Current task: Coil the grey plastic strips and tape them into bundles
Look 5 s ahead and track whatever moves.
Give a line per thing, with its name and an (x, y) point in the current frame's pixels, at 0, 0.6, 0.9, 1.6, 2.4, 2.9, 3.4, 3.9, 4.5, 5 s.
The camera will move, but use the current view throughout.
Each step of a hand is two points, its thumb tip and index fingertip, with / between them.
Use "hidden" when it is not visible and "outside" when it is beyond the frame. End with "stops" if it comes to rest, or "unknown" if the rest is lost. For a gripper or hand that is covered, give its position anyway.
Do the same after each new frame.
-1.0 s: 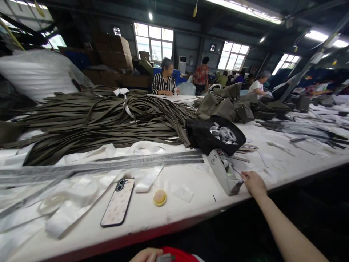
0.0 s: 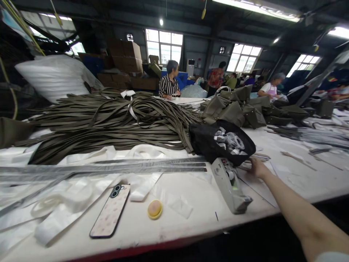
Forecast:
bunch of brown paper strips: (261, 157) (264, 159) (260, 161) (229, 173) (163, 198) (170, 192) (176, 188) (177, 190) (178, 191) (176, 188)
right hand: (249, 167)/(248, 160) (246, 152)/(249, 154) (268, 160)/(267, 164) unknown

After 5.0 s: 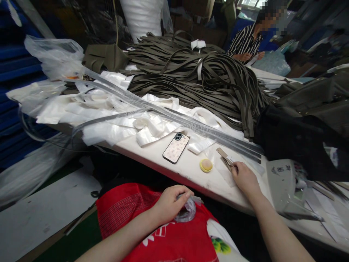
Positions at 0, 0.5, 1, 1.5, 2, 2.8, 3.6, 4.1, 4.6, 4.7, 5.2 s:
grey plastic strip coil: (187, 210) (185, 214) (186, 209) (183, 202) (182, 212) (181, 214) (185, 216) (183, 216) (183, 215) (179, 212) (191, 191)
bunch of brown paper strips: (226, 159) (227, 158) (233, 168) stops
brown and white paper strip: hidden hidden (202, 199) (185, 196) (186, 199) (184, 193) (189, 196) (186, 195) (188, 200) (181, 198) (193, 188)
left hand: (191, 193)/(194, 197) (190, 197)/(193, 199) (188, 192)/(192, 196) (185, 191)/(189, 196) (184, 192)/(187, 196) (184, 190)/(187, 195) (188, 202)/(190, 209) (184, 197)/(184, 202) (189, 209)/(184, 202) (189, 207)/(185, 203) (197, 184)/(193, 181)
right hand: (234, 167)/(232, 167) (232, 161)/(238, 158) (211, 205)/(218, 208) (184, 206)/(188, 208) (188, 208)/(192, 215) (185, 202)/(188, 201) (185, 189)/(185, 197) (188, 196)/(189, 205) (190, 202)/(186, 204) (192, 205)/(183, 199) (270, 197)/(268, 185)

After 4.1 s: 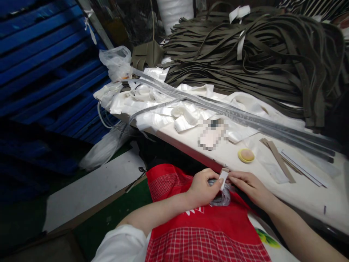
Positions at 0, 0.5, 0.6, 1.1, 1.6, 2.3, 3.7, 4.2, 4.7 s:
grey plastic strip coil: (221, 194) (221, 194) (217, 191) (230, 174) (242, 182) (242, 167) (246, 167) (263, 161) outside
brown and white paper strip: (224, 178) (226, 182) (218, 179) (232, 172) (242, 180) (244, 171) (251, 173) hidden hidden
piece of clear tape: hidden hidden hidden hidden outside (260, 180) hidden hidden hidden
left hand: (222, 179)/(222, 183) (228, 190)/(221, 184) (228, 188)/(223, 185) (238, 168)/(231, 167) (249, 176)/(241, 173) (245, 168)/(240, 163) (248, 182)/(250, 168) unknown
right hand: (227, 178)/(226, 187) (229, 184)/(224, 186) (231, 188)/(220, 180) (347, 199)/(347, 184) outside (270, 181)/(265, 184) (254, 181)/(241, 168) (258, 175)/(246, 167) outside

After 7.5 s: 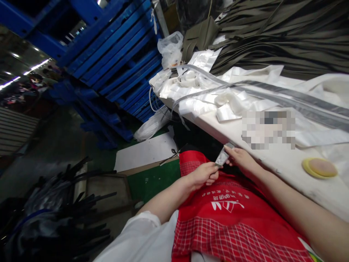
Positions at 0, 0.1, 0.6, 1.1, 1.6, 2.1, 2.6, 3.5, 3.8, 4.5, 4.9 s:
long grey plastic strip: (222, 156) (222, 158) (220, 158) (213, 145) (212, 144) (208, 143) (189, 135) (183, 122) (190, 128) (186, 135) (192, 117)
left hand: (220, 168)/(222, 170) (220, 168)/(222, 169) (218, 158)/(221, 169) (204, 139)/(208, 142) (204, 142)/(212, 160) (205, 146)/(206, 150) (172, 125)/(190, 128) (162, 115)/(182, 116) (203, 141)/(196, 129) (174, 119)/(182, 134) (198, 124)/(194, 126)
right hand: (223, 146)/(224, 157) (221, 150)/(226, 161) (221, 151)/(226, 164) (220, 156)/(224, 163) (218, 145)/(214, 132) (219, 144)/(219, 150) (198, 172)/(199, 176) (202, 157)/(202, 161) (217, 152)/(216, 161) (214, 145)/(211, 140) (214, 152)/(210, 161)

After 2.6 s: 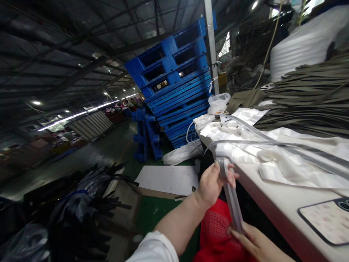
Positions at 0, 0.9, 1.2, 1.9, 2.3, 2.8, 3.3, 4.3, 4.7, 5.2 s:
long grey plastic strip: (226, 178) (223, 163) (230, 172) (223, 178) (236, 164) (244, 206) (275, 216) outside outside outside
left hand: (219, 165)/(233, 173) (211, 154)/(228, 160) (245, 192)/(236, 176) (217, 159)/(224, 176) (241, 172)/(236, 172) (249, 187)/(245, 213) (254, 188)/(269, 203) outside outside outside
right hand: (233, 226)/(231, 235) (239, 210)/(237, 216) (262, 211)/(258, 224) (256, 203)/(250, 195) (259, 208)/(252, 218) (273, 209)/(274, 218) (280, 225)/(272, 225) unknown

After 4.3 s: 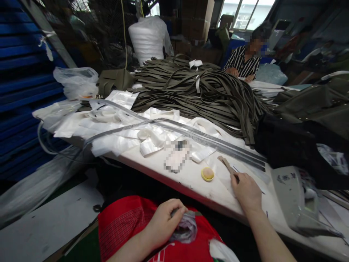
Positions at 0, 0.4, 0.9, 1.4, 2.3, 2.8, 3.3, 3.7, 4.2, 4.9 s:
bunch of brown paper strips: (228, 166) (228, 166) (229, 166) (232, 166) (225, 177) stops
brown and white paper strip: hidden hidden hidden (233, 164) (201, 224) (208, 241) (199, 231) (192, 221) (189, 220) (196, 219)
left hand: (184, 208)/(185, 217) (183, 208)/(183, 219) (184, 208)/(185, 218) (183, 212)/(184, 220) (184, 205)/(188, 211) (186, 204)/(189, 211) (185, 203)/(188, 211) (182, 205)/(186, 209) (183, 208)/(188, 211) (191, 217)/(195, 215)
right hand: (233, 176)/(234, 177) (236, 175)/(235, 179) (238, 175)/(237, 176) (244, 169)/(243, 168) (208, 232)/(208, 230) (208, 247)/(226, 252) (199, 233)/(210, 242) (187, 224)/(191, 227) (198, 214)/(191, 221) (197, 209)/(198, 222)

